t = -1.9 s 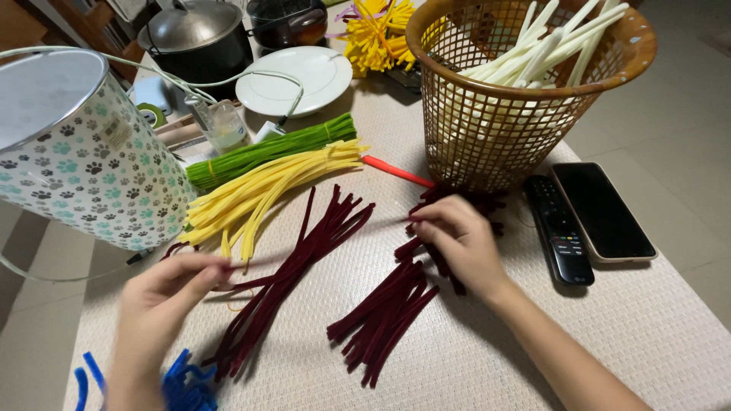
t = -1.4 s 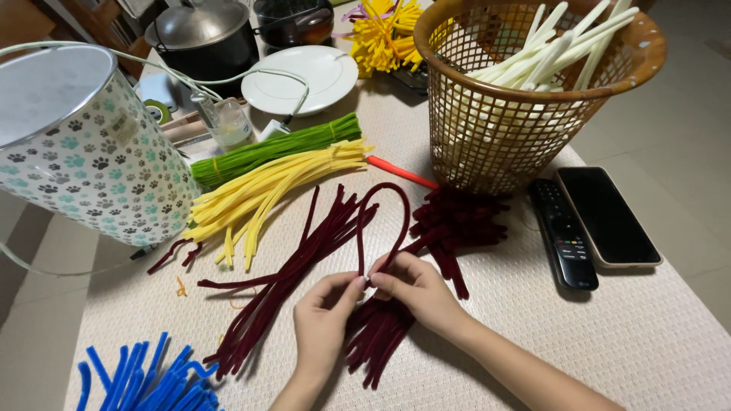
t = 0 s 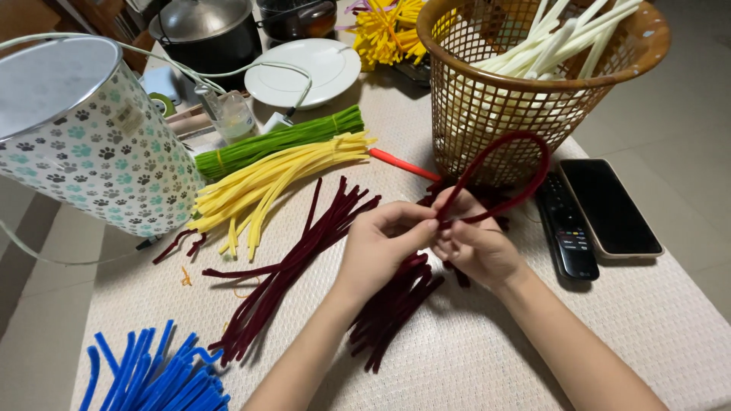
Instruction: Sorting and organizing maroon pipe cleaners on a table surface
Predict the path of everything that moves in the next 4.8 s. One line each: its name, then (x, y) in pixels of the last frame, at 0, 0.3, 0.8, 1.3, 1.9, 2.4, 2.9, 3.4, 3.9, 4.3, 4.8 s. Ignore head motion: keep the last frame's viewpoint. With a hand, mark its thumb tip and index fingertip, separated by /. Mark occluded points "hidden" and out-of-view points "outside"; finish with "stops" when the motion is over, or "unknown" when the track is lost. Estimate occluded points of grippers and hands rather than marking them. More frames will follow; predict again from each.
maroon pipe cleaner: (503, 142) (501, 149) (430, 170) (428, 183) (422, 179) (415, 176) (422, 180) (422, 178) (423, 185) (422, 235) (420, 245)
left hand: (437, 225)/(437, 212) (419, 232)/(418, 219) (394, 250)/(387, 239) (379, 261)/(374, 250) (375, 263)/(372, 262) (377, 270)/(375, 273) (379, 269)/(379, 274) (382, 271)/(381, 267) (379, 270)/(377, 274) (388, 285)/(385, 289) (385, 291)/(382, 295)
right hand: (452, 224)/(435, 202) (441, 239)/(424, 207) (393, 236)/(386, 233) (383, 245)/(379, 244) (384, 249)/(378, 246) (384, 251)/(380, 250) (384, 246)/(384, 248) (383, 246)/(385, 251) (381, 257)/(378, 254) (416, 223)/(427, 227) (459, 195)/(459, 206)

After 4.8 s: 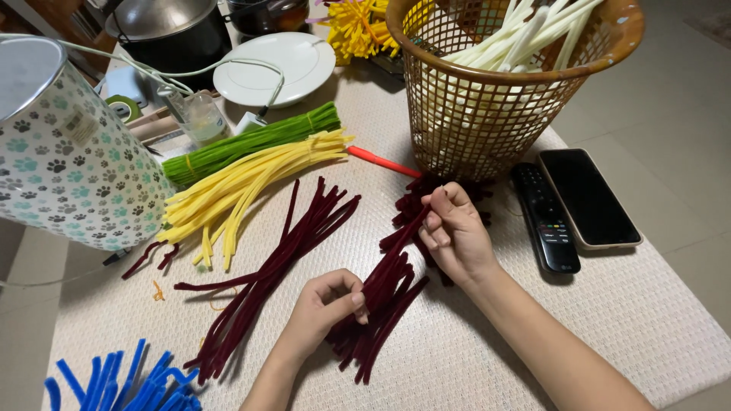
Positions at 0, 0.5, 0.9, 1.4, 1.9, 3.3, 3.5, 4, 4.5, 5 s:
maroon pipe cleaner: (399, 247) (398, 245) (373, 238) (363, 285) hidden hidden hidden hidden hidden hidden
maroon pipe cleaner: hidden hidden hidden hidden (314, 244) (319, 223) (329, 228) (319, 221) (308, 220) (334, 170)
left hand: (364, 297)/(362, 301) (363, 296)/(359, 301) (303, 250)/(300, 233) (291, 266)/(284, 257) (315, 262)/(315, 255) (223, 266)/(239, 238) (246, 260)/(245, 256) (223, 242)/(216, 246) (210, 234)/(199, 255) (269, 243)/(267, 240)
right hand: (437, 192)/(437, 204) (441, 188)/(443, 203) (410, 210)/(400, 219) (379, 243)/(381, 238) (371, 255)/(375, 202) (416, 206)/(418, 201) (429, 202)/(424, 194) (444, 206)/(423, 194) (421, 200)/(419, 199) (402, 223)/(399, 213)

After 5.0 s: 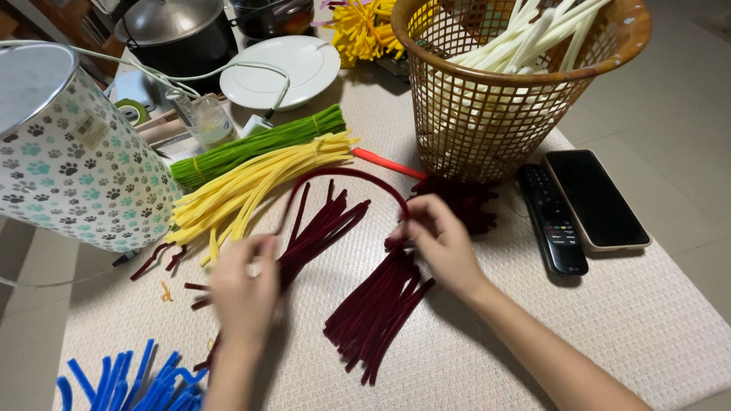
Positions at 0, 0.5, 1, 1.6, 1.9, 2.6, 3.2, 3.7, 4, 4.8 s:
maroon pipe cleaner: (339, 171) (367, 166) (371, 181) (399, 182) (391, 182) (384, 251) (396, 253) (401, 250) (402, 248) (359, 298)
left hand: (276, 244)/(273, 241) (362, 274)/(365, 273) (372, 290)/(371, 296) (361, 288)/(363, 289) (361, 287)/(362, 293) (360, 291)/(354, 302) (365, 304)/(358, 310) (367, 305)/(361, 312) (361, 298)/(366, 303) (300, 259)/(292, 256)
right hand: (408, 223)/(404, 214) (370, 260)/(370, 254) (366, 271)/(366, 261) (366, 262)/(363, 262) (362, 269)/(355, 263) (391, 231)/(384, 241) (434, 194)/(422, 205) (443, 191)/(438, 203) (449, 185)/(438, 199) (380, 263)/(385, 251)

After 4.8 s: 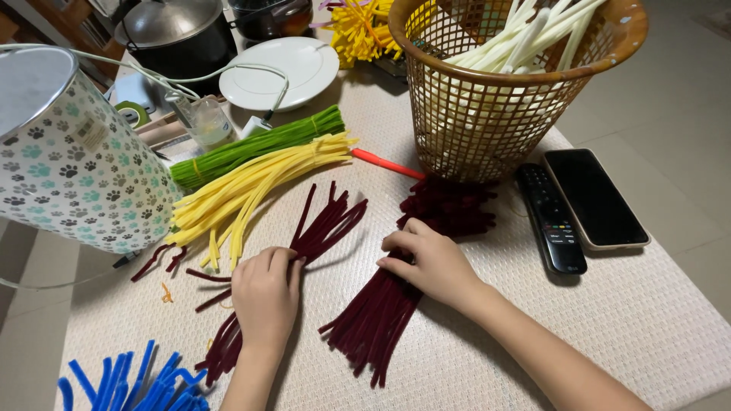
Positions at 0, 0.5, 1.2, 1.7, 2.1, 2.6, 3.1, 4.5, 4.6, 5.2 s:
maroon pipe cleaner: (291, 260) (320, 268) (324, 232) (331, 217) (340, 168) (400, 190) (427, 159) (415, 203) (417, 209) (420, 217)
left hand: (301, 260)/(293, 257) (336, 268)/(333, 259) (276, 251)/(281, 238) (251, 243)/(251, 239) (287, 251)/(276, 242) (359, 272)/(360, 253) (378, 252)/(380, 232) (365, 272)/(362, 263) (365, 272)/(360, 262) (360, 276)/(360, 276)
right hand: (380, 264)/(386, 252) (374, 259)/(365, 223) (432, 218)/(413, 203) (438, 201)/(429, 189) (406, 217)/(405, 203) (367, 262)/(366, 253) (400, 226)/(403, 216) (371, 259)/(365, 255) stops

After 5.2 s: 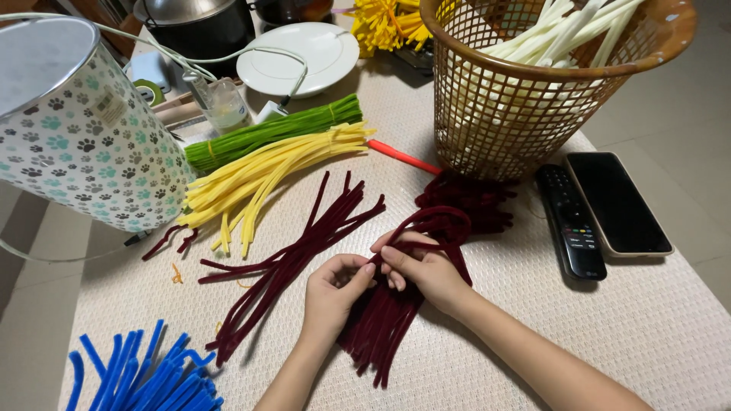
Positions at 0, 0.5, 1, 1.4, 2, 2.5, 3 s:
maroon pipe cleaner: (437, 211) (440, 202) (418, 188) (448, 208) (448, 203) (421, 245) (431, 249)
left hand: (372, 268)/(372, 268) (375, 270)/(377, 267) (372, 278)/(372, 283) (374, 279)/(380, 273) (375, 275)/(376, 281) (386, 290)/(383, 295) (387, 298)/(383, 303)
right hand: (383, 250)/(375, 251) (386, 247)/(379, 246) (417, 238)/(420, 214) (394, 247)/(384, 257) (390, 254)/(389, 254) (445, 211)/(434, 225) (466, 227)/(445, 236)

